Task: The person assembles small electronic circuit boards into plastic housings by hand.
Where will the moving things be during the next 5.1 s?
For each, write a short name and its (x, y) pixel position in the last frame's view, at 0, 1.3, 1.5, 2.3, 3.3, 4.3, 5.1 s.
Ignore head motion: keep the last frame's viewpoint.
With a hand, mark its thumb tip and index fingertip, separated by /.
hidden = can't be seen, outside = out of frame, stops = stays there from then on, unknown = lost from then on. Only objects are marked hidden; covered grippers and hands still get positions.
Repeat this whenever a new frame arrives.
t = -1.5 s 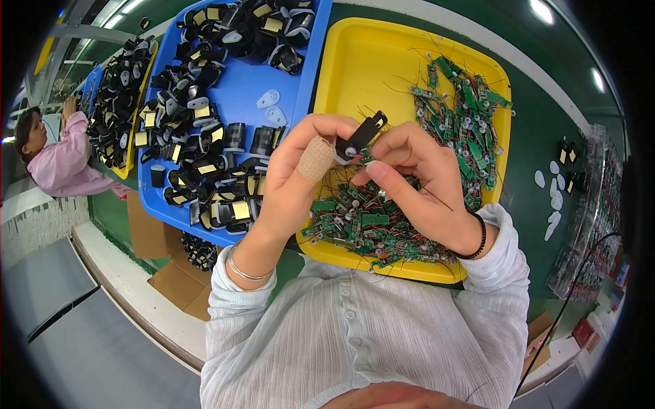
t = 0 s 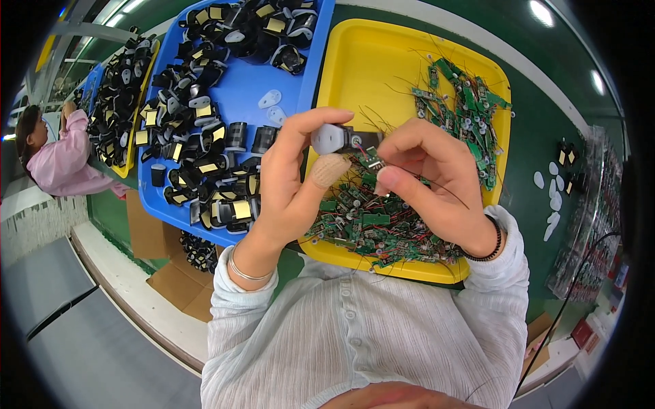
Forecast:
black plastic housing with grey cap: (344, 140) (355, 159) (355, 138) (355, 140) outside hidden hidden
green circuit board with wires: (370, 162) (376, 159) (366, 158) (367, 157) outside hidden hidden
black plastic housing with grey cap: (236, 137) (236, 137) (236, 137) (236, 137) (236, 115) (352, 119) (364, 128)
green circuit board with wires: hidden hidden hidden hidden hidden (383, 148) (406, 159)
left hand: (344, 162)/(337, 113) (356, 169)/(362, 130) (351, 164)/(369, 115) (361, 164)/(357, 105) (255, 123)/(230, 115) (350, 156)/(351, 119) (371, 170)/(357, 135)
right hand: (387, 170)/(387, 154) (382, 175)/(383, 173) (375, 175)/(384, 168) (383, 168)/(382, 155) (434, 32)/(419, 10) (387, 140)/(368, 136) (379, 155)/(389, 142)

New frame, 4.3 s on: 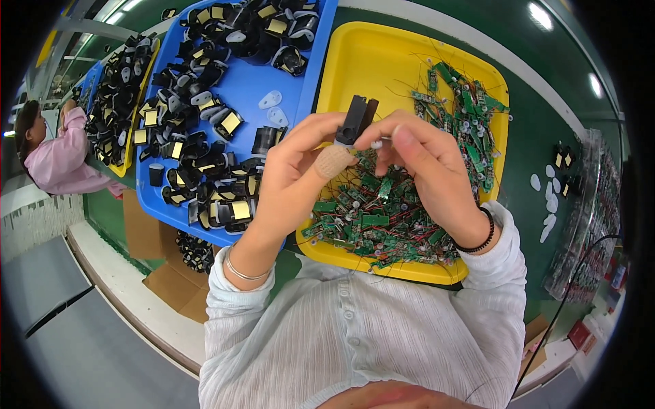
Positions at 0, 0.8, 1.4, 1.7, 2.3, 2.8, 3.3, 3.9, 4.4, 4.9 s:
black plastic housing with grey cap: (354, 121) (367, 129) (359, 130) (356, 129) (348, 143) (344, 150) (354, 171) (355, 169) stops
green circuit board with wires: (384, 149) (407, 161) (369, 166) (377, 158) (375, 182) (373, 172) (379, 170) (378, 170) (375, 166) (373, 171)
left hand: (351, 158)/(353, 121) (372, 172)/(358, 137) (336, 160)/(339, 137) (360, 169)/(350, 132) (348, 160)/(340, 123) (343, 166)/(344, 123) (345, 165)/(359, 140) (351, 168)/(359, 140) (359, 173)/(361, 144) (365, 180)/(360, 146)
right hand: (388, 142)/(369, 138) (380, 157)/(390, 144) (369, 173)/(373, 141) (375, 163)/(374, 148) (387, 161)/(364, 160) (382, 196)/(378, 178) (388, 180)/(393, 165) (388, 179)/(397, 167) (382, 182)/(394, 169) (379, 181)/(386, 173)

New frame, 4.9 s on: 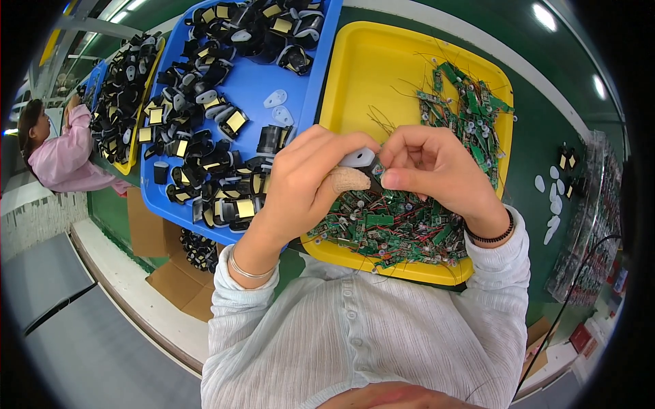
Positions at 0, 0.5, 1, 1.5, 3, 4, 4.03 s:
black plastic housing with grey cap: (360, 164) (363, 144) (358, 150) (378, 56) outside hidden hidden
green circuit board with wires: (378, 170) (371, 157) (368, 162) (403, 63) hidden hidden hidden
black plastic housing with grey cap: (233, 122) (233, 122) (233, 122) hidden (349, 124) (375, 133) (375, 134)
green circuit board with wires: hidden hidden hidden hidden (380, 147) (392, 168) (391, 168)
left hand: (370, 179)/(366, 145) (361, 155)/(374, 111) (360, 168)/(374, 113) (277, 121)/(258, 93) (359, 156)/(355, 123) (365, 160)/(367, 138) (363, 160)/(366, 139)
right hand: (384, 180)/(391, 172) (376, 163)/(392, 159) (379, 163)/(389, 156) (417, 67)/(421, 61) (385, 161)/(378, 144) (376, 166)/(392, 162) (375, 167)/(392, 163)

